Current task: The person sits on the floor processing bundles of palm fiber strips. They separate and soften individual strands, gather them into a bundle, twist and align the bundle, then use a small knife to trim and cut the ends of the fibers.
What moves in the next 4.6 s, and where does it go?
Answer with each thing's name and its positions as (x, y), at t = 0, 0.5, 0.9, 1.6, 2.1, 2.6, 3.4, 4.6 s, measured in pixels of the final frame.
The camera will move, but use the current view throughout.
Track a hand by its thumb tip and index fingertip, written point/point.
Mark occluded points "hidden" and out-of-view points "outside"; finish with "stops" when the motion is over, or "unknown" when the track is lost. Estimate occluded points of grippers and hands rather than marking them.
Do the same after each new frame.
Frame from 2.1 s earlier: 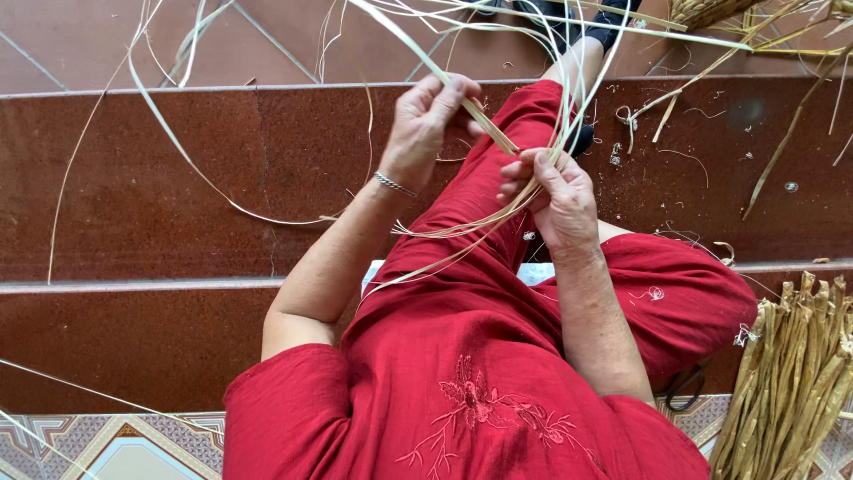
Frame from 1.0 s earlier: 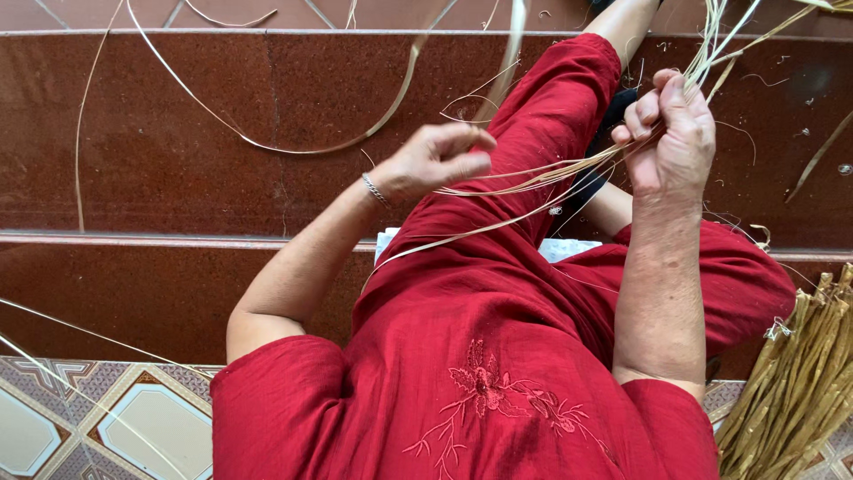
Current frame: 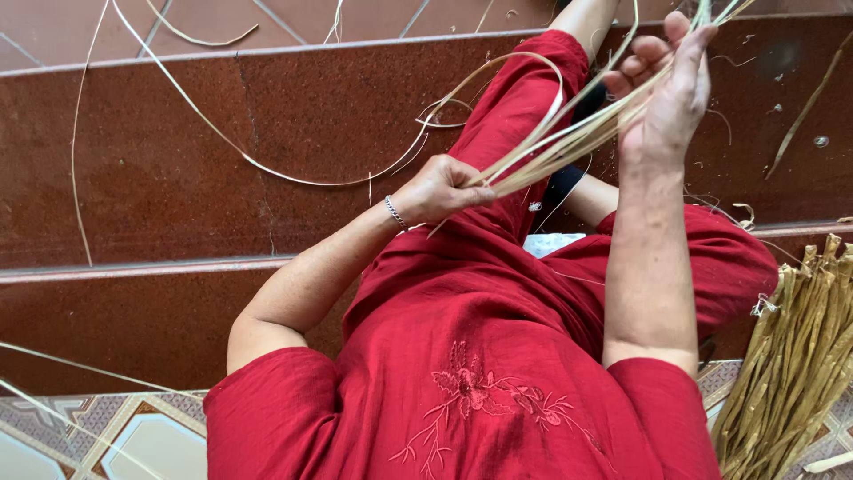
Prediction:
bundle of pale fiber strips: (586, 133) (601, 97) (586, 94) (574, 71) (578, 98) (552, 124) (547, 129) (551, 137)
left hand: (492, 195)/(489, 197) (527, 157)/(522, 169) (514, 160)/(509, 175) (550, 103)/(553, 121) (548, 143)/(554, 147) (523, 165)/(525, 161) (515, 172)/(520, 172) (492, 155)/(503, 154)
right hand: (718, 34)/(668, 22) (630, 120)/(584, 114) (604, 90)/(600, 59) (562, 172)/(564, 177) (540, 173)/(548, 175) (525, 190)/(532, 190) (493, 203)/(491, 193) (494, 198)/(492, 194)

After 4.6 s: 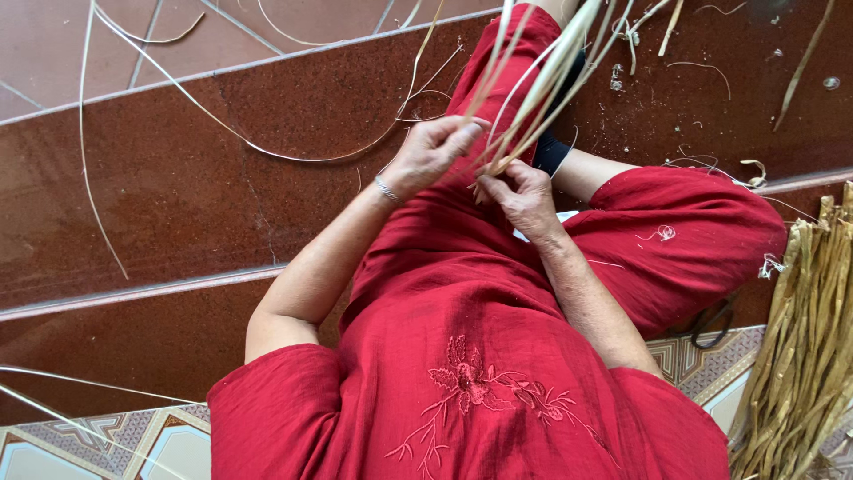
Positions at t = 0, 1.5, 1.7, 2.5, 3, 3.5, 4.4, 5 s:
bundle of pale fiber strips: (533, 107) (514, 93) (508, 93) (502, 91) (499, 83) (504, 85) (512, 89) (516, 89)
left hand: (473, 133)/(485, 131) (470, 99)/(467, 99) (487, 97)/(484, 95) (470, 127)/(484, 120) (489, 150)/(480, 129) (518, 133)/(518, 120) (520, 176)/(520, 162) (474, 185)/(472, 193)
right hand: (483, 178)/(480, 174) (476, 172)/(466, 163) (466, 182)/(456, 174) (474, 162)/(465, 160) (465, 175)/(459, 169) (572, 132)/(514, 122) (555, 117)/(508, 121) (481, 146)/(471, 156)

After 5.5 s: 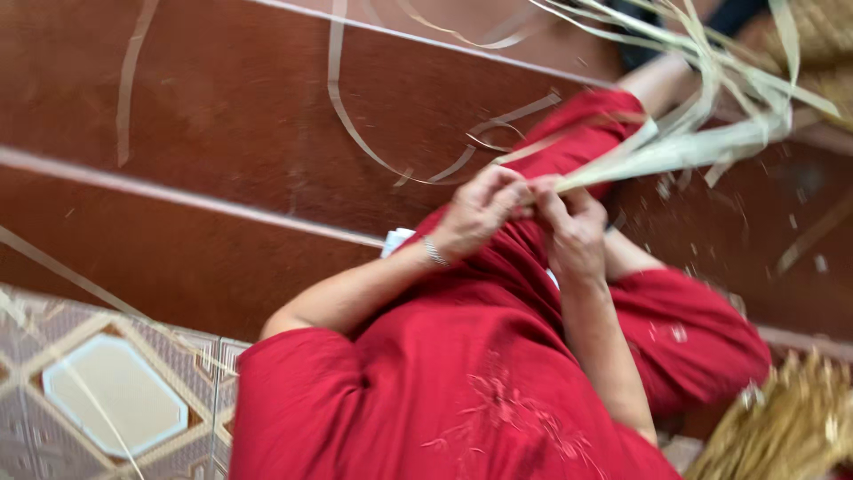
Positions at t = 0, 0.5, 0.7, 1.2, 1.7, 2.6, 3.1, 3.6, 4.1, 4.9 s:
bundle of pale fiber strips: (633, 160) (590, 132) (576, 112) (529, 76) (549, 85) (572, 96) (582, 89) (533, 111) (537, 136) (659, 96)
long pale fiber strip: (107, 296) (107, 296) (107, 296) (107, 296) (107, 296) (107, 296) (30, 193) (333, 75) (518, 121) (532, 178)
long pale fiber strip: (73, 380) (73, 380) (73, 380) (73, 380) (73, 380) outside (79, 188) (384, 71) (514, 121) (507, 185)
left hand: (518, 183)/(528, 181) (514, 151)/(511, 139) (498, 141)/(496, 128) (135, 252)/(95, 261) (105, 361)/(79, 392) (89, 349)/(89, 370) (173, 274)/(168, 277) (374, 122)/(377, 95) (598, 21)/(598, 30) (451, 215)/(463, 227)
right hand: (548, 188)/(540, 186) (537, 151)/(526, 141) (528, 131)/(515, 130) (505, 87)/(499, 97) (563, 64)/(554, 68) (573, 78)/(569, 91) (547, 103)/(546, 110) (497, 150)/(489, 137) (499, 168)/(486, 156) (644, 91)/(645, 107)

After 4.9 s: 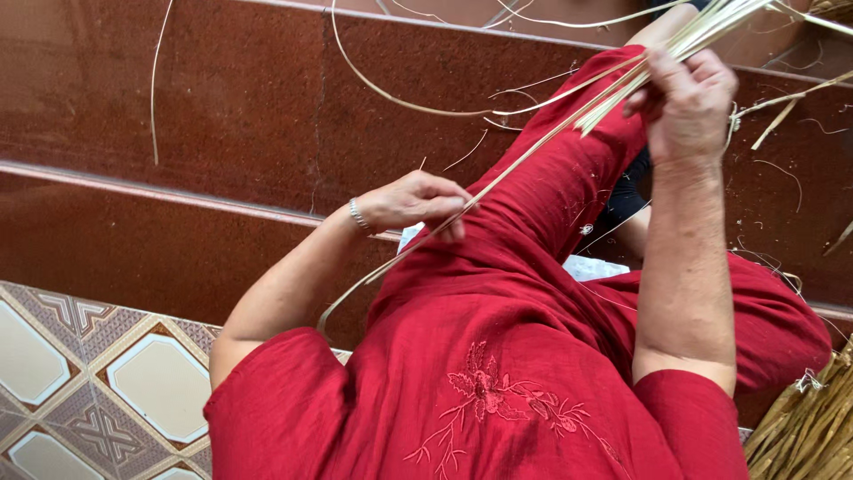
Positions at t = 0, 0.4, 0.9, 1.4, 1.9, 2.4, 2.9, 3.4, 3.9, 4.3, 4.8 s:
bundle of pale fiber strips: (680, 51) (720, 36) (609, 108) (580, 129) (576, 146) (617, 138) (614, 125) (645, 72) (653, 95) (672, 145) (660, 119)
long pale fiber strip: (520, 160) (436, 173) (521, 134) (562, 113) (585, 117) (611, 121) (625, 119) hidden hidden hidden hidden
long pale fiber strip: (514, 165) (496, 174) (531, 123) (556, 105) (563, 102) (570, 99) (574, 98) hidden hidden hidden hidden
thin curved pale fiber strip: (153, 77) (153, 77) (153, 77) (153, 77) (153, 77) (153, 77) (153, 77) (153, 77) (153, 77) (153, 77) (148, 51)
left hand: (458, 201)/(472, 212) (418, 231)/(423, 233) (500, 164)/(507, 162) (597, 55)/(594, 58) unknown
right hand: (661, 48)/(664, 65) (722, 25)/(713, 41) (573, 147)/(568, 144) (536, 182)/(528, 171) (537, 200)/(526, 191) (568, 178)/(559, 177) (572, 161)/(566, 145) (597, 117)/(596, 110) (663, 87)/(663, 95) (679, 142)/(676, 151) (648, 132)/(643, 136)

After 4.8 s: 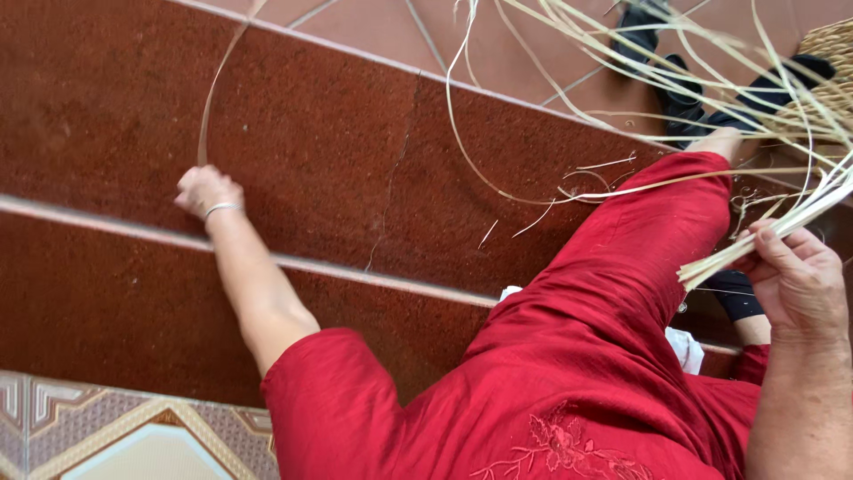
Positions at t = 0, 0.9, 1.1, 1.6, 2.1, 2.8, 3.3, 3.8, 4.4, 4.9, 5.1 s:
bundle of pale fiber strips: (780, 229) (785, 244) (776, 251) (754, 265) (738, 250) (793, 348) outside (748, 203) (751, 309) (764, 369) (748, 357)
thin curved pale fiber strip: (213, 87) (745, 187) (776, 218) (820, 240) (791, 222) hidden hidden hidden hidden hidden hidden
left hand: (228, 171)/(213, 157) (687, 265)/(697, 259) (702, 279)/(726, 258) (705, 309)/(730, 267) (722, 323)/(757, 305) (745, 239)/(772, 243) unknown
right hand: (767, 238)/(761, 240) (742, 267)/(735, 260) (736, 276)/(728, 265) (720, 300)/(706, 290) (715, 319)/(703, 316) outside outside outside outside (851, 406)/outside outside

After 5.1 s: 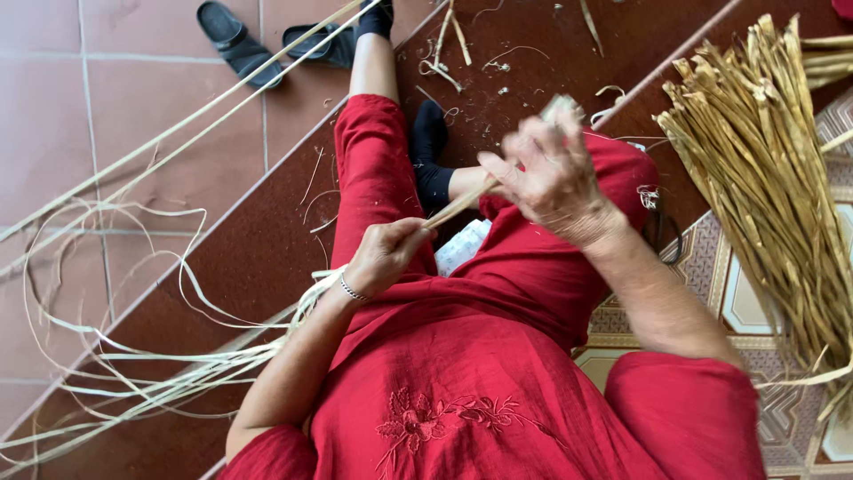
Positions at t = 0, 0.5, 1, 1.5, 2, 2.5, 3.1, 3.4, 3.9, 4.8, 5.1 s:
bundle of pale fiber strips: (420, 227) (431, 230) (434, 224) (430, 221) (430, 224) (434, 228) (439, 231) (437, 227) stops
right hand: (490, 181)/(496, 161) (498, 189)/(485, 159) (463, 197)/(460, 195) (504, 174)/(523, 146) (509, 189)/(514, 183) (532, 179)/(540, 172) (525, 181)/(526, 170) (527, 181)/(528, 159) (529, 178)/(537, 139) (533, 178)/(540, 146) (531, 181)/(540, 154)

